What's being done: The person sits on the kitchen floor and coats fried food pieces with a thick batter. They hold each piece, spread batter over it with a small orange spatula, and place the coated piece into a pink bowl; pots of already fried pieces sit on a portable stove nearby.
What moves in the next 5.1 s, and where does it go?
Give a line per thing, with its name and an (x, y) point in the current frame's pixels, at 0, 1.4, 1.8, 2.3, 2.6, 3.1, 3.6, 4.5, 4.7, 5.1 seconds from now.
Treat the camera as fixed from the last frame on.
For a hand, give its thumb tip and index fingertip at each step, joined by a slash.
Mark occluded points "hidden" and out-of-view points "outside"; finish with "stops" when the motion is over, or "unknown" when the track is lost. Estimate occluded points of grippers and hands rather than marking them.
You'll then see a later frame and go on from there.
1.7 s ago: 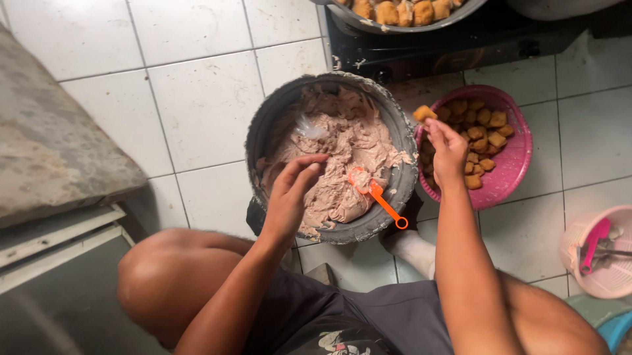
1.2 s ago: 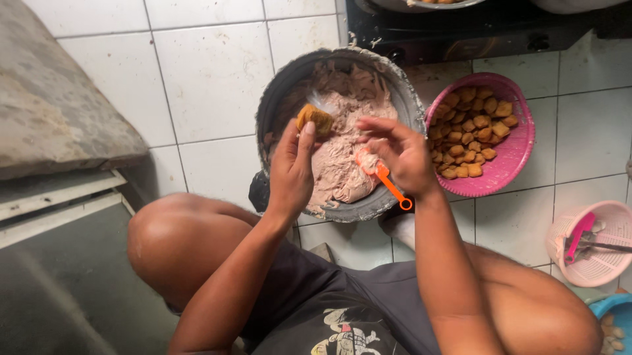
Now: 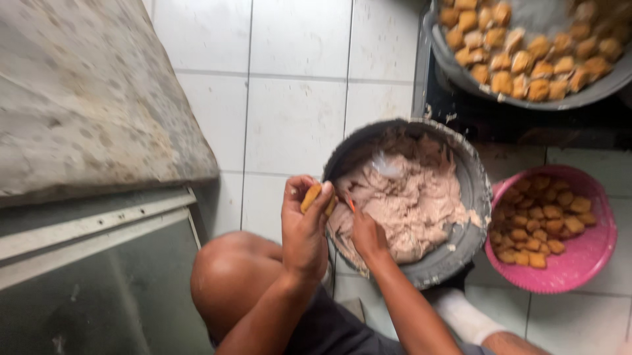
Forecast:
orange plastic spatula: (351, 203) (454, 284) (483, 273) (459, 263) (472, 256) (487, 273) (470, 277) (463, 262) stops
fried tofu piece: (317, 199) (423, 293) (450, 293) (425, 231) (451, 242) (433, 248) (434, 262) (435, 284) (448, 280) outside
left hand: (325, 186)/(312, 182) (428, 294)/(418, 283) (442, 294)/(442, 290) (427, 231)/(423, 234) (441, 271)/(446, 234) (436, 259)/(436, 245) (435, 257)/(447, 247) (437, 300)/(438, 283) (448, 300)/(452, 274) (414, 272)/(417, 246)
right hand: (354, 215)/(351, 201) (431, 316)/(435, 274) (458, 284)/(464, 275) (470, 272)/(446, 271) (472, 273)/(467, 262) (496, 288)/(508, 276) (476, 296)/(483, 281) (433, 294)/(436, 270) (444, 290)/(451, 268) outside

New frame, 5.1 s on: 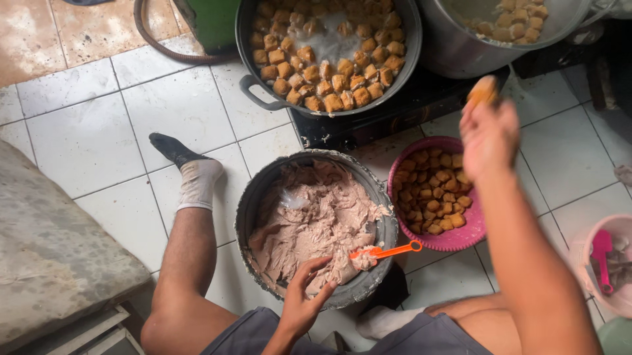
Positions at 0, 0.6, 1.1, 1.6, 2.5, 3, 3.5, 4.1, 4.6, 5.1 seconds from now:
crumpled plastic bag: hidden hidden hidden hidden hidden hidden outside (536, 209) (501, 203) (517, 207)
left hand: (335, 284)/(331, 258) (327, 296)/(325, 276) (311, 293)/(312, 278) (124, 327)/(114, 303) (204, 241)/(203, 234) (218, 238)/(216, 229) (228, 259)/(229, 244) (195, 302)/(190, 283) (166, 314)/(163, 296) (194, 296)/(193, 279)
right hand: (475, 113)/(487, 104) (462, 183)/(458, 175) (498, 186)/(491, 179) outside unknown

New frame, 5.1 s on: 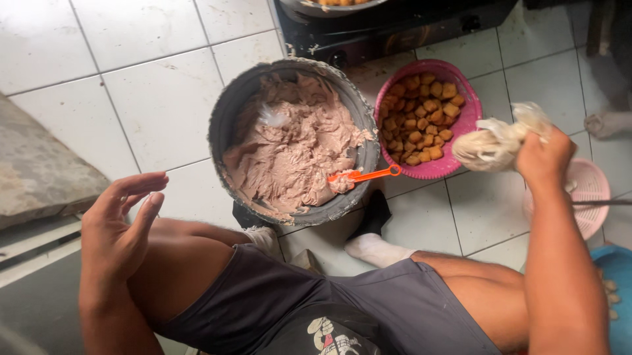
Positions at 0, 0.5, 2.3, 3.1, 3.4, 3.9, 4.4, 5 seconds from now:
orange plastic spatula: (362, 177) (362, 177) (362, 177) (362, 177) (362, 177) (345, 189) (269, 201) (334, 170)
fried tofu piece: hidden hidden (426, 159) (353, 185) (244, 153) (199, 147) (214, 153) (286, 155)
crumpled plastic bag: (497, 141) (424, 147) (551, 216) stops
right hand: (537, 137)/(530, 130) (451, 134)/(453, 134) (426, 153)/(427, 145) (363, 164)/(358, 165) (353, 161)/(352, 150) (355, 192)/(358, 190) (278, 207)/(277, 203) (335, 188)/(329, 186)

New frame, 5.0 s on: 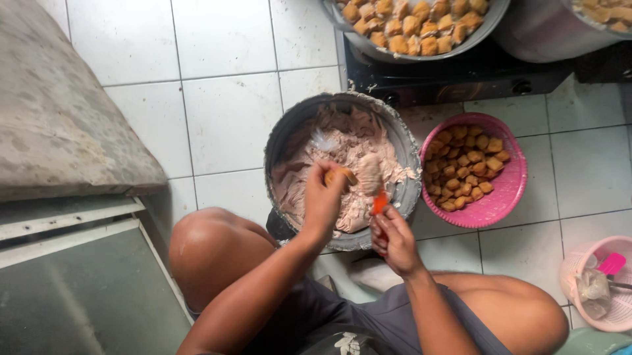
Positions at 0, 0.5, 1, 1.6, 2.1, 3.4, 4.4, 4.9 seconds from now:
orange plastic spatula: (379, 200) (418, 195) (386, 199) (417, 218) (404, 222) (394, 229) stops
fried tofu piece: (341, 177) (379, 201) (373, 196) (384, 194) hidden (443, 155) hidden hidden
left hand: (342, 170)/(341, 168) (378, 195)/(378, 198) (373, 186)/(378, 177) (387, 209)/(388, 176) (370, 202)/(379, 175) (380, 209)/(372, 174) (381, 211)/(383, 195) (379, 193)/(382, 185)
right hand: (378, 217)/(371, 215) (400, 211)/(400, 209) (386, 219)/(376, 212) (418, 226)/(422, 212) (412, 237)/(412, 222) (438, 164)/(441, 154) (556, 191)/(562, 175) outside

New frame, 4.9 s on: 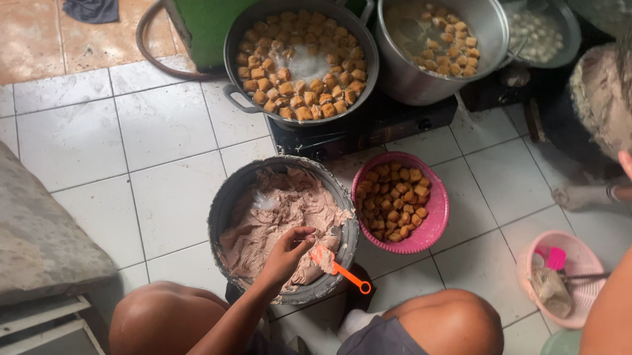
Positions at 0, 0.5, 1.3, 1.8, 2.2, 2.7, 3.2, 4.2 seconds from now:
wire skimmer with bamboo handle: hidden hidden (372, 150) (329, 215) (343, 236) (359, 168) (380, 18) (298, 101)
batch of stuffed tofu pieces: (301, 66) (301, 66) (301, 66) (301, 66) (301, 66) (301, 66) (301, 66) (254, 49)
left hand: (311, 239)/(315, 232) (304, 240)/(306, 232) (311, 246)/(281, 192) (256, 278)/(235, 211) (266, 261)/(268, 204) (202, 154)/(210, 121) (321, 298)/(327, 271) (321, 297)/(330, 288)
right hand: (623, 139)/(623, 132) (631, 134)/(622, 117) (385, 250)/(394, 222) (511, 210)/(516, 163) (468, 274)/(458, 269) (447, 303)/(447, 271) (382, 140)/(401, 119) (287, 120)/(288, 123)

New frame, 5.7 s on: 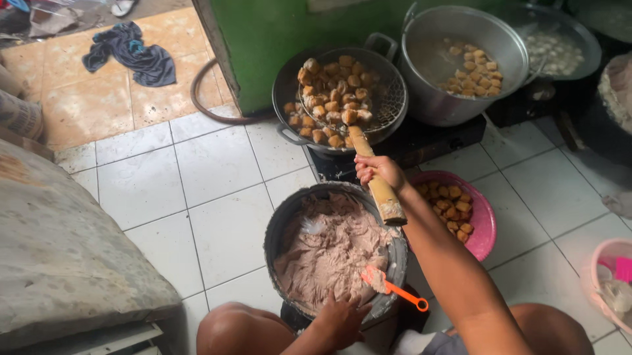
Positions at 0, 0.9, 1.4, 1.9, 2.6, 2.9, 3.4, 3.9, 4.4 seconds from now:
wire skimmer with bamboo handle: (355, 132) (379, 149) (548, 210) outside outside outside (420, 50) (391, 74) (345, 143)
batch of stuffed tofu pieces: (334, 91) (362, 107) (520, 159) outside outside hidden hidden hidden hidden
left hand: (363, 343)/(370, 304) (354, 344)/(360, 305) (345, 340)/(353, 300) (325, 344)/(335, 306) (327, 337)/(337, 301) (339, 339)/(344, 301) (354, 350)/(357, 312) outside/(368, 316) (381, 326)/(386, 316)
right hand: (354, 152)/(354, 157) (382, 176)/(384, 178) outside/(595, 304) outside outside outside (433, 159)/(449, 145) (398, 151)/(410, 141) (367, 144)/(357, 156)

